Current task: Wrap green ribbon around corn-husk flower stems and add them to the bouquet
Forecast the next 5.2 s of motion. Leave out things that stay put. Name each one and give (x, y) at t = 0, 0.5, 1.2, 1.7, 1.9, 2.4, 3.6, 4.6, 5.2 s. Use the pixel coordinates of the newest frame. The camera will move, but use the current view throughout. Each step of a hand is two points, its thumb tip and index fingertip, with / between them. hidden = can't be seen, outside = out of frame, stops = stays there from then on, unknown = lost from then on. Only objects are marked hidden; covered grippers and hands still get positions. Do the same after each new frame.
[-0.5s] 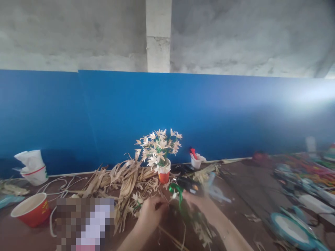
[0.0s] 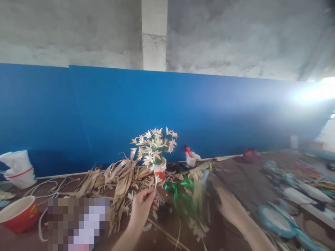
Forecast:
green ribbon: (179, 195) (175, 188) (174, 190) (163, 187) (162, 184) (159, 186) hidden (189, 201) (188, 200)
right hand: (223, 204)/(214, 193) (177, 189)/(182, 196) (183, 176)/(182, 178) (169, 194)/(163, 192) (165, 187)/(164, 193) (158, 189)/(159, 195) (158, 184)/(158, 191) stops

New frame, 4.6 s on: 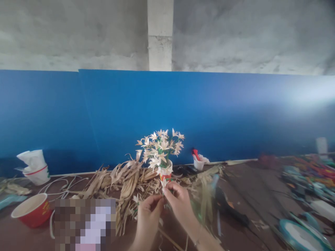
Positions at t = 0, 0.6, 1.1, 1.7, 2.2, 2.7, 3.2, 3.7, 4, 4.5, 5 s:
corn-husk flower with stem: (164, 187) (164, 187) (160, 187) (164, 191) (164, 192) (162, 188) (159, 190) (163, 194) (165, 186) (161, 188) (162, 196)
green ribbon: (198, 212) (197, 211) (161, 190) (163, 196) (160, 192) (174, 209) (162, 198) (169, 207) (169, 200) (161, 203) (159, 203)
left hand: (166, 198)/(165, 199) (165, 197)/(165, 196) (162, 192)/(161, 195) (163, 199)/(161, 204) (163, 200)/(161, 205) (161, 192)/(158, 200) (159, 195)/(157, 200) (163, 202)/(160, 206) (167, 200)/(165, 194) (162, 194)/(158, 197) (162, 197)/(159, 199)
right hand: (164, 188)/(165, 194) (164, 189)/(165, 195) (162, 190)/(161, 187) (164, 196)/(161, 193) (163, 196)/(163, 199) (162, 192)/(163, 196) (162, 194)/(161, 193) (164, 197)/(165, 199) (165, 187)/(167, 194) (163, 190)/(164, 191) (166, 195)/(163, 198)

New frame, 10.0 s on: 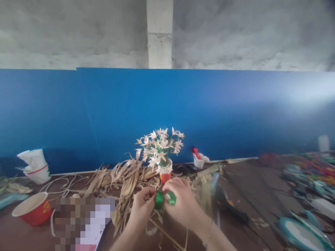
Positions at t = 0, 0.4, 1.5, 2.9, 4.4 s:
green ribbon: (161, 199) (161, 201) (163, 203) (161, 199) (173, 215)
right hand: (169, 198)/(164, 194) (169, 200)/(166, 202) (169, 190)/(167, 193) (165, 192)/(163, 196) (163, 200)/(162, 206)

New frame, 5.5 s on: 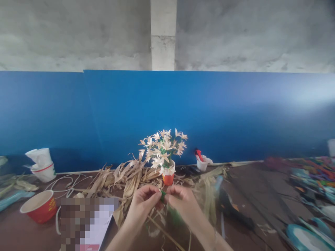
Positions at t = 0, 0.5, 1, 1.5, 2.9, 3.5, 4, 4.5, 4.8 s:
green ribbon: (170, 209) (163, 199) (162, 199) (163, 212) (169, 221) (165, 207) (164, 205) (174, 216) (167, 206)
left hand: (163, 192)/(160, 195) (162, 194)/(160, 195) (162, 191)/(160, 195) (164, 198)/(160, 200) (166, 197)/(161, 201) (163, 192)/(158, 200) (165, 194)/(164, 193) (164, 195)/(161, 201) (164, 193)/(159, 202)
right hand: (164, 196)/(167, 201) (164, 198)/(167, 202) (166, 194)/(165, 197) (167, 206)/(166, 208) (169, 203)/(168, 208) (167, 198)/(164, 198) (169, 193)/(166, 197) (165, 200)/(163, 206) (167, 200)/(163, 196)

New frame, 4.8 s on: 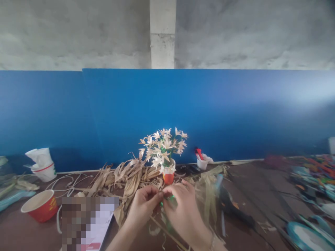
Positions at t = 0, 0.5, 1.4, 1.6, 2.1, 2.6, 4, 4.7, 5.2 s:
corn-husk flower with stem: (164, 194) (164, 190) (164, 196) (165, 198) (168, 204) (164, 193) stops
green ribbon: (167, 204) (164, 199) (172, 204) (174, 206) (178, 213) (169, 212) (165, 202) stops
left hand: (165, 192)/(159, 201) (163, 192)/(162, 194) (166, 201)/(166, 208) (166, 201)/(165, 208) (165, 197)/(163, 203) (161, 195)/(162, 197) (164, 193)/(163, 191) (165, 193)/(161, 198) (164, 195)/(160, 199)
right hand: (167, 199)/(163, 195) (170, 193)/(166, 197) (164, 197)/(161, 196) (168, 197)/(166, 201) (177, 182)/(178, 189) (170, 192)/(167, 195) (170, 192)/(166, 196) (169, 193)/(166, 197) (167, 195)/(165, 199)

